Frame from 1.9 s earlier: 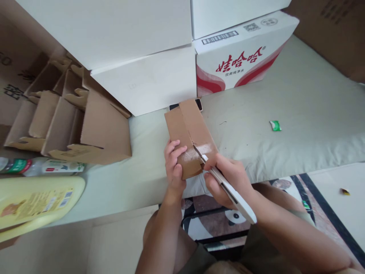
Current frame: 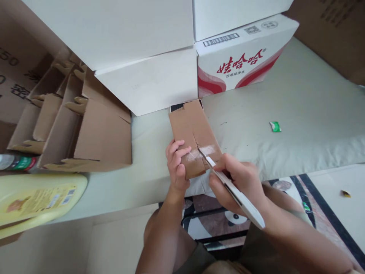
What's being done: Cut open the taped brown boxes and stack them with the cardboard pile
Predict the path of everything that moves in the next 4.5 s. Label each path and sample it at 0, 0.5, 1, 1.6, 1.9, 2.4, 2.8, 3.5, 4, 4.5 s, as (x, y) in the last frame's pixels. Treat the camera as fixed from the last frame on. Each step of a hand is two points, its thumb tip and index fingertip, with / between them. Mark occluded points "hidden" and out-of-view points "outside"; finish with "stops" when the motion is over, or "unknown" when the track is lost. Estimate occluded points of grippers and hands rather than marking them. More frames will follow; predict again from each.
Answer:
white utility knife: (234, 190) (230, 189) (234, 196) (237, 201) (236, 193) (232, 192) stops
right hand: (217, 175)/(223, 180) (213, 174)/(220, 176) (218, 180)/(224, 185) (217, 183)/(226, 188) (217, 177)/(223, 179) (213, 176)/(219, 177) (212, 177)/(218, 177) (211, 178)/(215, 175) stops

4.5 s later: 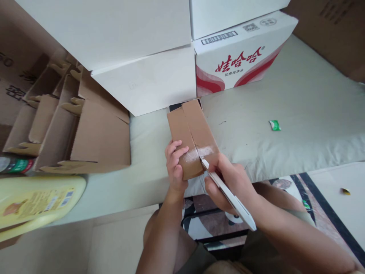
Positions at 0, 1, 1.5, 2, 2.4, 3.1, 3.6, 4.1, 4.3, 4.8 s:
small taped brown cardboard box: (192, 138) (192, 137) (194, 137) (192, 137) (181, 136) (181, 134) (180, 134) (182, 132) (184, 132) (185, 132)
white utility knife: (229, 195) (239, 187) (251, 198) (274, 184) (237, 145) (222, 147) (217, 148) (224, 146) (235, 147) (236, 147)
left hand: (176, 166)/(188, 150) (179, 165)/(189, 149) (180, 165)/(190, 149) (176, 164)/(187, 148) (157, 158)/(163, 148) (154, 148)/(156, 146) (154, 147)/(159, 148) (158, 145)/(152, 149) (156, 148)/(153, 147) (155, 145)/(153, 142)
right hand: (210, 178)/(213, 174) (219, 172)/(217, 172) (225, 180)/(228, 185) (246, 168)/(245, 170) (225, 138)/(222, 136) (205, 154)/(213, 140) (200, 155)/(212, 143) (207, 147)/(222, 140) (220, 138)/(221, 144) (219, 137)/(225, 148)

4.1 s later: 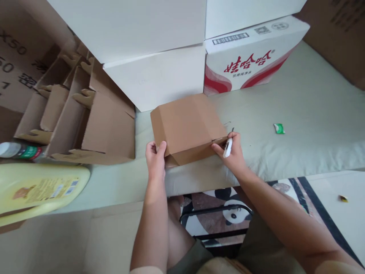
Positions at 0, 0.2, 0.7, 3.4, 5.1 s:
small taped brown cardboard box: (188, 129) (190, 128) (192, 129) (185, 136) (302, 48)
white utility knife: (229, 145) (240, 146) (241, 147) (248, 142) outside
left hand: (164, 140)/(158, 144) (163, 142)/(159, 142) (162, 140)/(158, 137) (134, 140)/(146, 138) (130, 143)/(153, 142)
right hand: (212, 145)/(227, 139) (225, 136)/(226, 143) (224, 136)/(229, 147) (229, 131)/(229, 128) (339, 105)/(338, 101)

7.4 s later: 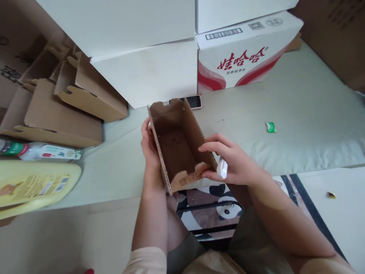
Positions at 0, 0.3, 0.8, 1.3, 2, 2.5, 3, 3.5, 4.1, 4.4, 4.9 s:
white utility knife: (222, 167) (223, 146) (216, 138) (216, 146) (215, 148) (215, 148) (214, 148) (214, 147) (214, 148) (215, 148) (214, 154)
small taped brown cardboard box: (180, 145) (177, 144) (172, 148) (172, 150) stops
left hand: (143, 132)/(151, 122) (120, 141)/(136, 131) (93, 152)/(122, 156) (124, 139)/(129, 146) (131, 138)/(131, 142) (131, 139)/(129, 143) (130, 138)/(130, 143) (130, 138)/(128, 143) (130, 139)/(129, 144) (129, 139)/(128, 144) (130, 137)/(130, 138)
right hand: (201, 173)/(198, 151) (203, 144)/(203, 136) (195, 137)/(201, 143) (198, 140)/(199, 143) (196, 143)/(198, 146) (195, 144)/(196, 146) (195, 144)/(196, 146) (195, 144)/(197, 146) (195, 144)/(197, 146) (195, 144)/(196, 146) (196, 145)/(191, 143)

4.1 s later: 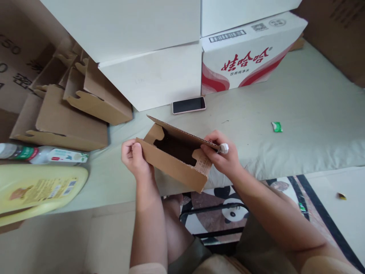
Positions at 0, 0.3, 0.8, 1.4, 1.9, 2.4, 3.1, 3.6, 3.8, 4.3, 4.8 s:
white utility knife: (222, 148) (223, 148) (223, 155) (224, 166) (222, 142) (218, 154) (216, 160) (216, 152) (213, 154) (297, 164) (231, 158)
small taped brown cardboard box: (177, 153) (177, 153) (178, 154) (179, 160) (166, 151) (148, 123) (180, 140) (192, 144) (191, 146) stops
left hand: (137, 141)/(136, 146) (137, 141)/(136, 146) (138, 139)/(137, 140) (151, 143)/(154, 137) (125, 144)/(130, 137) (138, 137)/(144, 135) (155, 137)/(164, 138) (181, 151)/(178, 147) (164, 143)/(164, 132) (172, 143)/(181, 136) (175, 143)/(183, 136)
right hand: (202, 145)/(204, 147) (202, 145)/(204, 147) (204, 146)/(199, 144) (201, 156)/(196, 160) (212, 140)/(208, 145) (205, 147)/(191, 138) (210, 151)/(189, 142) (210, 149)/(193, 145) (207, 152)/(191, 147) (279, 140)/(239, 141) (208, 147)/(206, 147)

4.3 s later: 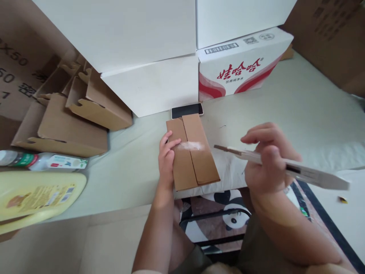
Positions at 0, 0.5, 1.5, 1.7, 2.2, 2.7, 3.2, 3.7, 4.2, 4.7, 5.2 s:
white utility knife: (285, 167) (226, 162) (219, 189) (215, 186) (212, 182) (227, 193) (231, 196) (233, 201) (241, 193) (215, 189) (217, 190)
right hand: (267, 145)/(233, 146) (204, 153)/(202, 152) (203, 167)/(205, 177) (203, 166)/(204, 176) (200, 164)/(200, 171) (206, 173)/(208, 182) (210, 177)/(211, 186) (209, 178)/(210, 187) (210, 176)/(205, 179) (197, 166)/(195, 172) (200, 167)/(196, 174)

